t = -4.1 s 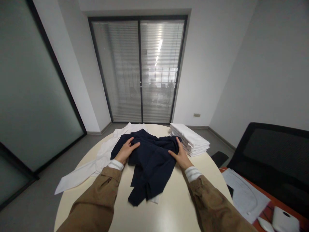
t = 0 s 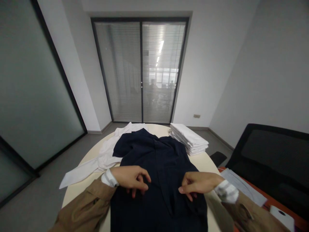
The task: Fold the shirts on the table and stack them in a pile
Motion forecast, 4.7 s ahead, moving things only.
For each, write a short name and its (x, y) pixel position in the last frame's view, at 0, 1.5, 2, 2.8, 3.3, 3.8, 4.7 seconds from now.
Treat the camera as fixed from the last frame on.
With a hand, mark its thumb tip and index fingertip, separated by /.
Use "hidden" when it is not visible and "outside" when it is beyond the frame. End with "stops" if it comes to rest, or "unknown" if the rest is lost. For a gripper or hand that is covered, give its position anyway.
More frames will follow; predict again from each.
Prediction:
navy blue shirt: (155, 174) (152, 175) (152, 170) (148, 172) (149, 171) (150, 171) (151, 168)
left hand: (149, 190)/(151, 186) (126, 137)/(119, 131) unknown
right hand: (180, 190)/(192, 198) (164, 188)/(165, 181) (129, 201)/(127, 177) outside (125, 222)/(112, 199) (126, 216)/(117, 202) (138, 199)/(129, 187)

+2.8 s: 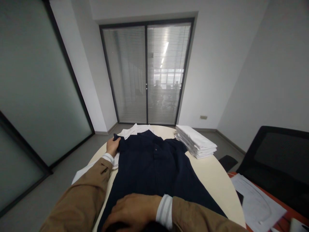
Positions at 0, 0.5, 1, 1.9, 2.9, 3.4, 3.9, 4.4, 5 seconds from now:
left hand: (120, 138)/(119, 139) (129, 136)/(128, 134) (128, 143)/(125, 142) (139, 142)/(133, 134) (151, 158)/(151, 146) (151, 158)/(151, 146) unknown
right hand: outside/(104, 231) (131, 223)/(119, 199) (132, 217)/(123, 203) (143, 201)/(135, 189) (178, 145)/(181, 145) (185, 141)/(182, 139) (171, 145)/(172, 136) (174, 144)/(177, 144) (176, 148)/(174, 143)

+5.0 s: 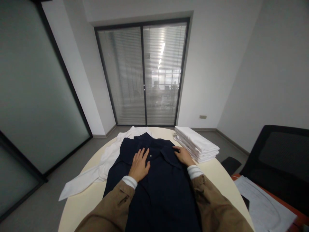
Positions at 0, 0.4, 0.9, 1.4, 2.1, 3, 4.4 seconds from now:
navy blue shirt: (155, 179) (154, 179) (153, 179) (149, 175) (145, 172) (149, 174) (152, 180)
left hand: (148, 161)/(148, 149) (133, 148)/(131, 143) (124, 148)/(123, 144) (124, 149)/(124, 143) (124, 147)/(123, 140) (126, 151)/(126, 141) (136, 169)/(136, 158)
right hand: (176, 152)/(174, 146) (174, 151)/(173, 145) (174, 151)/(173, 147) (160, 141)/(159, 139) (153, 132)/(154, 132) (160, 151)/(168, 145) (160, 164)/(161, 157)

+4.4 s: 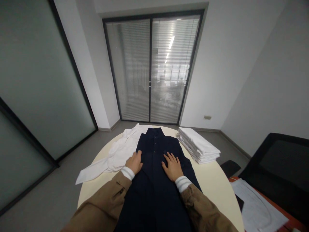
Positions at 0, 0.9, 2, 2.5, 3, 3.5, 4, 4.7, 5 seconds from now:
navy blue shirt: (155, 175) (155, 176) (160, 178) (161, 180) (160, 185) (160, 187) (160, 186) (159, 178) (155, 174)
left hand: (141, 164)/(142, 155) (135, 181)/(133, 182) (151, 206)/(156, 203) (154, 212)/(158, 210) outside outside (156, 231)/(160, 228) (148, 165)/(149, 167) (140, 158)/(140, 153)
right hand: (163, 162)/(164, 155) (163, 162)/(164, 155) (149, 159)/(149, 153) (149, 162)/(146, 162) (148, 167)/(146, 165) (149, 168)/(147, 166) (149, 168)/(146, 165) (150, 155)/(150, 147) (146, 148)/(149, 141)

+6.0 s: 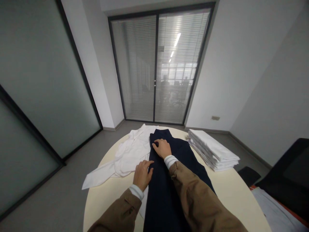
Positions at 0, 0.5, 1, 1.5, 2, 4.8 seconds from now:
navy blue shirt: (165, 179) (166, 175) (169, 179) (174, 183) (172, 183) (170, 186)
left hand: (151, 169)/(153, 162) (152, 166)/(153, 159) (155, 170)/(158, 160) (168, 181)/(168, 167) (168, 181)/(166, 166) (173, 184)/(173, 169)
right hand: (153, 144)/(155, 142) (152, 142)/(152, 139) (176, 145)/(175, 143) (193, 157)/(196, 155) (188, 154)/(188, 151) (178, 159)/(178, 152)

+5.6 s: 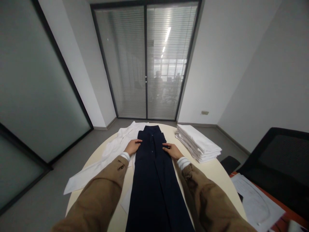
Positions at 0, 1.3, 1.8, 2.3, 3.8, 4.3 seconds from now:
navy blue shirt: (154, 177) (157, 185) (160, 195) (163, 183) (163, 183) (160, 168)
left hand: (141, 144)/(143, 141) (137, 151)/(137, 154) (142, 160)/(146, 162) (154, 153)/(155, 148) (145, 160)/(146, 156) (145, 151)/(146, 143)
right hand: (163, 149)/(162, 144) (174, 148)/(173, 141) (172, 173)/(170, 161) (172, 159)/(173, 153) (177, 170)/(173, 160) (174, 159)/(172, 146)

